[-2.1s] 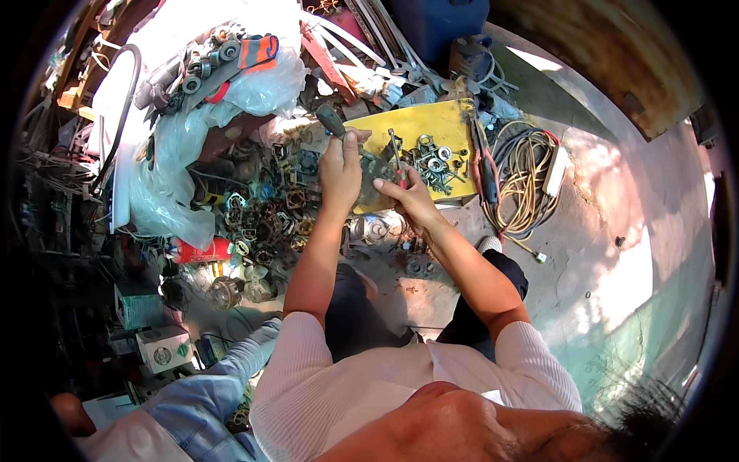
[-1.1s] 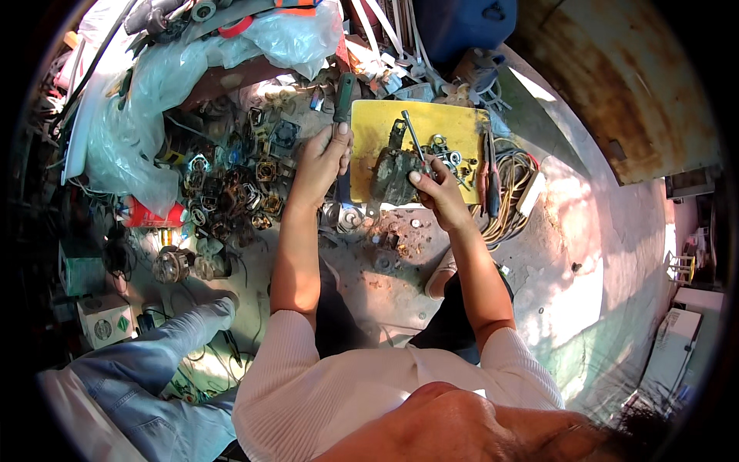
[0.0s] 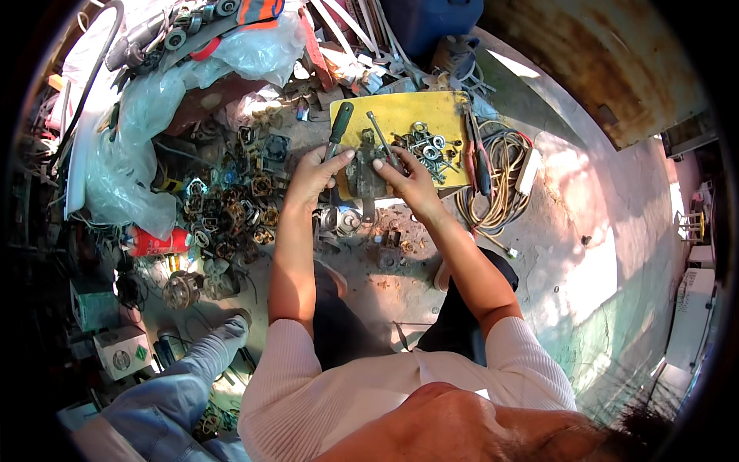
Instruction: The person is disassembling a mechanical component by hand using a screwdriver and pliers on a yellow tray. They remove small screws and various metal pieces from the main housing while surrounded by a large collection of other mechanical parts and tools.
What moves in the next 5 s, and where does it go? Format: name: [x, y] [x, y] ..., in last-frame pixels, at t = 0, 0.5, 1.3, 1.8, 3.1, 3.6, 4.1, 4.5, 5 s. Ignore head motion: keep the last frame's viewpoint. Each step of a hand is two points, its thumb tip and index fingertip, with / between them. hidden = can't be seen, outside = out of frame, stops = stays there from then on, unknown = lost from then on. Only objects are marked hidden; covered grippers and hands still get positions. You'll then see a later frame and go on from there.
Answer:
grey metal alternator with bracket: [366, 173] [354, 176] hidden hidden hidden hidden hidden hidden [425, 215]
ratchet wrench with dark green handle: [335, 139] [320, 142] [282, 165] [289, 155] [295, 166] [296, 165] [290, 163] [278, 165] [273, 165]
red-handled socket screwdriver: [388, 151] [377, 154] [385, 220] [408, 265] hidden hidden hidden hidden [439, 216]
left hand: [351, 153]/[350, 152] [334, 155]/[334, 154] [303, 158]/[306, 153] [295, 152]/[304, 151] [299, 163]/[307, 156] [298, 161]/[306, 155] [296, 161]/[301, 156] [285, 162]/[290, 157] [280, 156]/[283, 154]
right hand: [377, 162]/[383, 150] [389, 170]/[391, 154] [395, 226]/[397, 215] [407, 275]/[411, 268] [441, 186]/[444, 183] [450, 187]/[453, 183] [452, 182]/[454, 178] [448, 177]/[450, 173] [443, 218]/[442, 214]

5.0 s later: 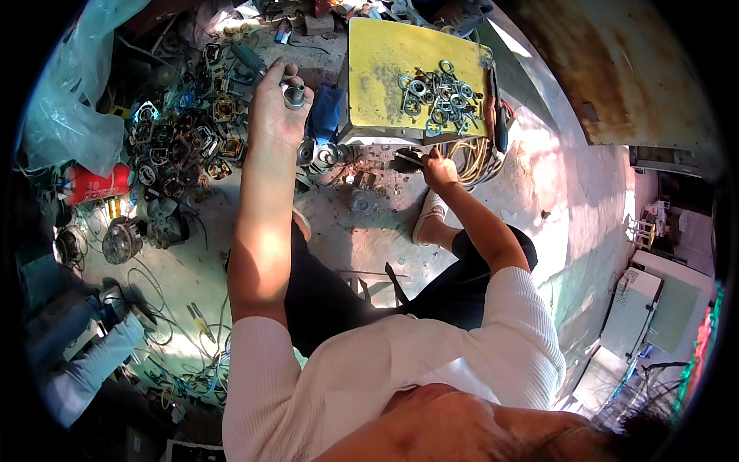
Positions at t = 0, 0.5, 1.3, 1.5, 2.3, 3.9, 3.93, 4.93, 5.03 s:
grey metal alternator with bracket: [408, 161] [427, 183] [406, 128] [387, 96] [363, 77] [397, 103] [398, 104] [397, 113] [398, 112]
ratchet wrench with dark green handle: [268, 73] [280, 87] [332, 97] [316, 88] [299, 79] [363, 65] [365, 67] [376, 78] [376, 78]
red-handled socket screwdriver: [423, 164] [471, 209] [471, 160] [458, 133] [419, 118] [444, 97] stops
left hand: [280, 62]/[284, 61] [299, 82]/[301, 86] [345, 112]/[354, 106] [328, 93]/[336, 93] [334, 89]/[326, 84] [398, 96]/[379, 72] [399, 97]/[381, 73] [403, 109]/[380, 90] [404, 109]/[379, 90]
right hand: [426, 166]/[425, 162] [450, 213]/[459, 197] [435, 168]/[446, 149] [418, 136]/[427, 118] [391, 110]/[384, 104] [423, 85]/[414, 81] [421, 83]/[413, 83] [419, 90]/[415, 88] [420, 89]/[416, 84]

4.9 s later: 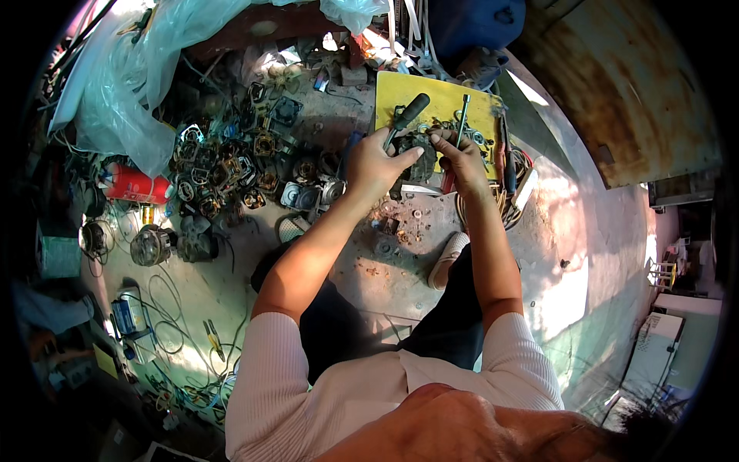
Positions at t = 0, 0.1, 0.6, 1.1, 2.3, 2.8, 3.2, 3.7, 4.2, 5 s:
grey metal alternator with bracket: [416, 157] [416, 156] [413, 157] [410, 155] [390, 177] [386, 132] [400, 136] [404, 136] [399, 136] [392, 131]
ratchet wrench with dark green handle: [397, 126] [398, 125] [399, 125] [382, 123] [353, 160] [346, 149] [364, 154] [329, 117] [356, 96] [354, 107]
red-handled socket screwdriver: [457, 144] [458, 145] [456, 148] [486, 142] [439, 200] [434, 139] [435, 141] [437, 143] [431, 142] [420, 148]
left hand: [420, 152]/[401, 136] [420, 153]/[401, 136] [414, 148]/[400, 138] [407, 147]/[391, 134] [366, 183]/[361, 175] [365, 157]/[359, 134] [381, 163]/[371, 140] [340, 112]/[353, 106] [372, 108]/[370, 94] [408, 138]/[362, 101]
right hand: [435, 137]/[432, 135] [435, 136]/[432, 132] [432, 140]/[429, 137] [465, 130]/[463, 131] [411, 196]/[414, 172] [412, 146]/[411, 110] [413, 152]/[414, 117] [411, 152]/[414, 120] [405, 151]/[410, 122] [416, 162]/[418, 134]

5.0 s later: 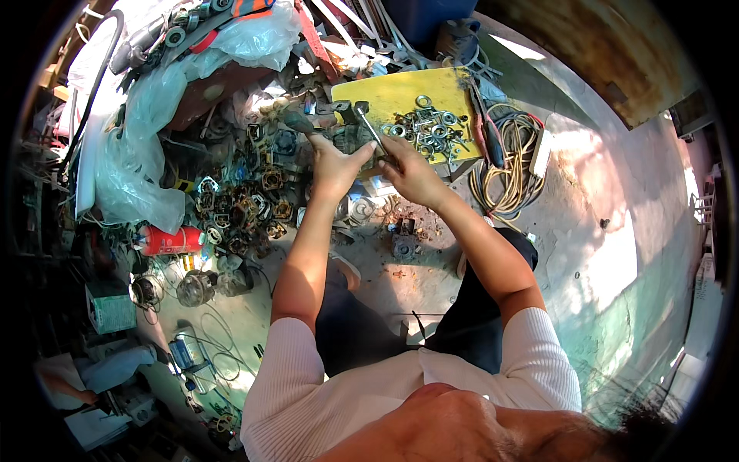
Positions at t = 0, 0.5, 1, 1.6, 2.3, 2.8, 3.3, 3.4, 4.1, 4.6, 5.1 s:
ratchet wrench with dark green handle: [312, 132] [301, 130] [300, 129] [300, 122] [307, 116] [309, 113] [318, 114] [318, 114] [324, 114] [326, 115] [315, 119]
red-handled socket screwdriver: [385, 150] [414, 135] [414, 142] [415, 141] [414, 140] [415, 144] [419, 144] [419, 145] [422, 144] [417, 147] [429, 123]
right hand: [384, 165]/[378, 137] [418, 153]/[415, 131] [425, 155]/[414, 136] [432, 131]/[419, 141] [423, 135]/[416, 150] [419, 150]/[418, 143] [425, 147]/[408, 143] [424, 152]/[408, 146] [426, 142]/[406, 147] [418, 156]/[397, 138] [443, 136]/[428, 114]

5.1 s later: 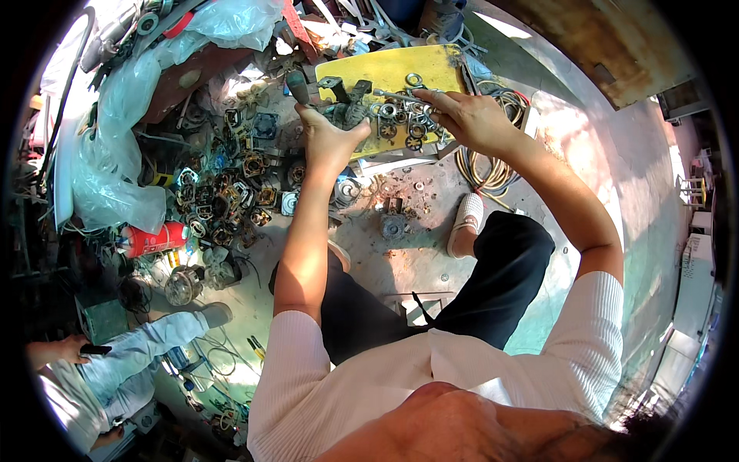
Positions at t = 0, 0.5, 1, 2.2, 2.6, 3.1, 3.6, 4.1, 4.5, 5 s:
grey metal alternator with bracket: [350, 114] [353, 112] [345, 110] [355, 108] [361, 106] [352, 116] [356, 123] [363, 123] stops
ratchet wrench with dark green handle: [303, 98] [326, 96] [291, 84] [394, 114] [391, 113] [394, 110] [405, 105] [396, 112] [402, 117] [393, 99]
left hand: [371, 121]/[301, 99] [375, 121]/[322, 99] [370, 113]/[299, 86] [367, 99]/[340, 84] [368, 105]/[333, 71] [353, 100]/[331, 83] [344, 101]/[338, 88] [347, 100]/[342, 90] stops
right hand: [440, 114]/[424, 92] [382, 88]/[357, 64] [330, 80]/[307, 74] [368, 129]/[388, 119] [366, 122]/[385, 118] [367, 116]/[389, 111] [393, 120]/[407, 98] [396, 122]/[395, 99] [402, 129]/[398, 106] [381, 95]/[386, 105]

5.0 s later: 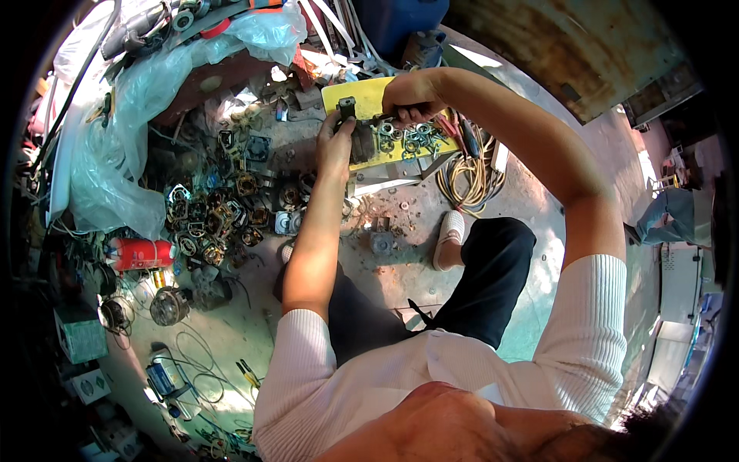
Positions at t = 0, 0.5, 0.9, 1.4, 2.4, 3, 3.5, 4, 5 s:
ratchet wrench with dark green handle: [393, 115] [392, 103] [391, 109] [383, 120] [402, 138] [397, 120] [396, 123] [396, 131] [401, 125]
right hand: [382, 113]/[387, 120] [391, 110]/[394, 108] [395, 106]/[396, 108] [394, 124]/[398, 123] [380, 123]/[381, 125] [374, 127]/[379, 129] [382, 127]/[380, 130] [379, 126]/[379, 137] [377, 121]/[382, 129]

